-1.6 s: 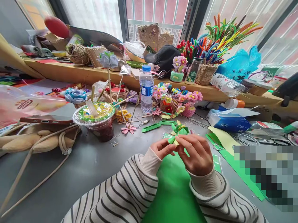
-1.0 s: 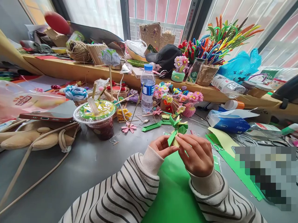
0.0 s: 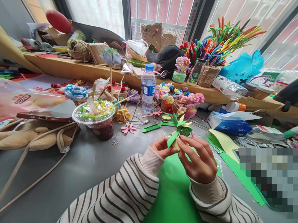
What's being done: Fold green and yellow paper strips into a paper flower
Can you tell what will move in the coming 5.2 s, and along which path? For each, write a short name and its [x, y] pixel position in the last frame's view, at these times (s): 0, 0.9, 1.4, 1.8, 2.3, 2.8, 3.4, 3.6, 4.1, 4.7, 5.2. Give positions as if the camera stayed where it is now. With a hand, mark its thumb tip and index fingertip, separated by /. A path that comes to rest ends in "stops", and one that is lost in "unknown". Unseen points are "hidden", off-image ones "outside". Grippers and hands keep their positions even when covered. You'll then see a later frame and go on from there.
green and yellow folded paper flower: [179, 131] [175, 128] [174, 126] [174, 125] [175, 126] [174, 129] [172, 129] [172, 129] [169, 128] [170, 130] [172, 131]
left hand: [179, 151]/[176, 141] [176, 143]/[174, 136] [174, 142]/[171, 135] [176, 143]/[172, 136] [177, 143]/[173, 135] [173, 136]/[167, 129] [173, 137]/[165, 129] [174, 140]/[165, 130] [173, 141]/[162, 132] [170, 140]/[164, 133] [176, 140]/[170, 138]
right hand: [181, 148]/[178, 140] [177, 143]/[174, 135] [174, 142]/[172, 135] [176, 144]/[174, 138] [177, 142]/[176, 138] [178, 141]/[175, 137] [177, 140]/[174, 135] [176, 141]/[172, 136] [173, 142]/[170, 138] [176, 143]/[173, 140] [176, 141]/[174, 138]

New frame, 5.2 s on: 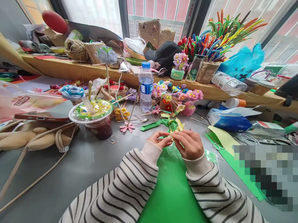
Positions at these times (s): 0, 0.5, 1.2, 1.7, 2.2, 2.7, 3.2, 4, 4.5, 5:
green and yellow folded paper flower: [170, 129] [168, 128] [164, 127] [164, 127] [165, 128] [166, 128] [163, 129] [167, 130] stops
left hand: [174, 138]/[169, 136] [175, 142]/[167, 137] [172, 141]/[166, 137] [171, 142]/[165, 138] [170, 143]/[166, 139] [172, 143]/[165, 138] [169, 131]/[162, 132] [171, 135]/[160, 132] stops
right hand: [175, 138]/[172, 135] [174, 139]/[172, 135] [171, 138]/[168, 134] [170, 138]/[167, 135] [170, 139]/[167, 136] [171, 139]/[169, 136] [174, 139]/[169, 135] [172, 142]/[171, 142] stops

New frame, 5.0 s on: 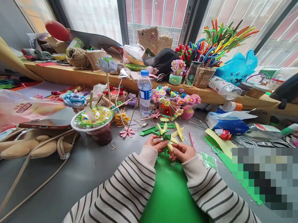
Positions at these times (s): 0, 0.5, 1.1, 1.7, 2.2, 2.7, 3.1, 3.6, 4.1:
left hand: [170, 141]/[160, 139] [170, 144]/[160, 139] [170, 145]/[165, 139] [172, 147]/[163, 139] [172, 144]/[166, 141] [174, 145]/[167, 142] [173, 146]/[168, 142] [172, 149]/[170, 144] [170, 144]/[159, 139]
right hand: [170, 148]/[170, 147] [171, 147]/[173, 147] [171, 145]/[172, 146] [171, 149]/[169, 144] [171, 145]/[170, 145] [171, 147]/[171, 149] [170, 149]/[170, 151] [171, 149]/[172, 151] [175, 144]/[178, 144]

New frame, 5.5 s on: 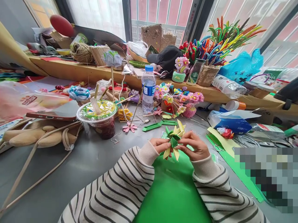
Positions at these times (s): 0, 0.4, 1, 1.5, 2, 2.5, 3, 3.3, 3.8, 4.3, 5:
green and yellow folded paper flower: [173, 141] [171, 141] [173, 141] [174, 140] [173, 139] [170, 137] [171, 136] [171, 136] [174, 137] [167, 133] [168, 134]
left hand: [173, 143]/[173, 152] [174, 143]/[172, 153] [174, 143]/[171, 154] [178, 145]/[177, 147] [181, 152]/[177, 150] [174, 148]/[170, 139] [170, 146]/[169, 136] [172, 147]/[169, 138] [175, 142]/[172, 136] [166, 136]/[162, 134] [167, 136]/[164, 133]
right hand: [178, 146]/[176, 143] [176, 145]/[174, 143] [176, 144]/[176, 144] [178, 142]/[177, 143] [176, 144]/[175, 146] [173, 145]/[175, 144] [175, 144]/[175, 143] [175, 143]/[175, 141] [178, 142]/[177, 141] [171, 145]/[177, 139] [174, 142]/[173, 144]

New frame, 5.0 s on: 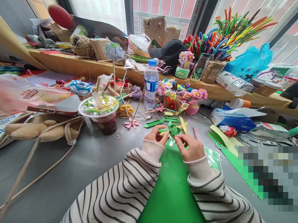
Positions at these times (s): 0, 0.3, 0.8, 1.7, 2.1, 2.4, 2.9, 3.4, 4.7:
left hand: [170, 133]/[166, 130] [172, 133]/[167, 130] [174, 137]/[170, 130] [173, 136]/[171, 137] [171, 135]/[169, 136] [174, 136]/[171, 131] [171, 133]/[170, 133] [172, 134]/[168, 133] [176, 135]/[169, 135]

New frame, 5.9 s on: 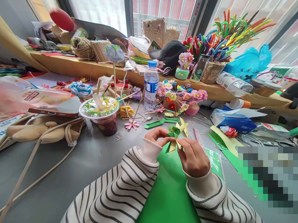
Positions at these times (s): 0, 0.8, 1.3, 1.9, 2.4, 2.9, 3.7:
left hand: [174, 139]/[168, 136] [175, 139]/[167, 134] [174, 138]/[162, 130] [174, 137]/[160, 130] [176, 140]/[165, 128] [178, 145]/[166, 124] [177, 142]/[165, 125]

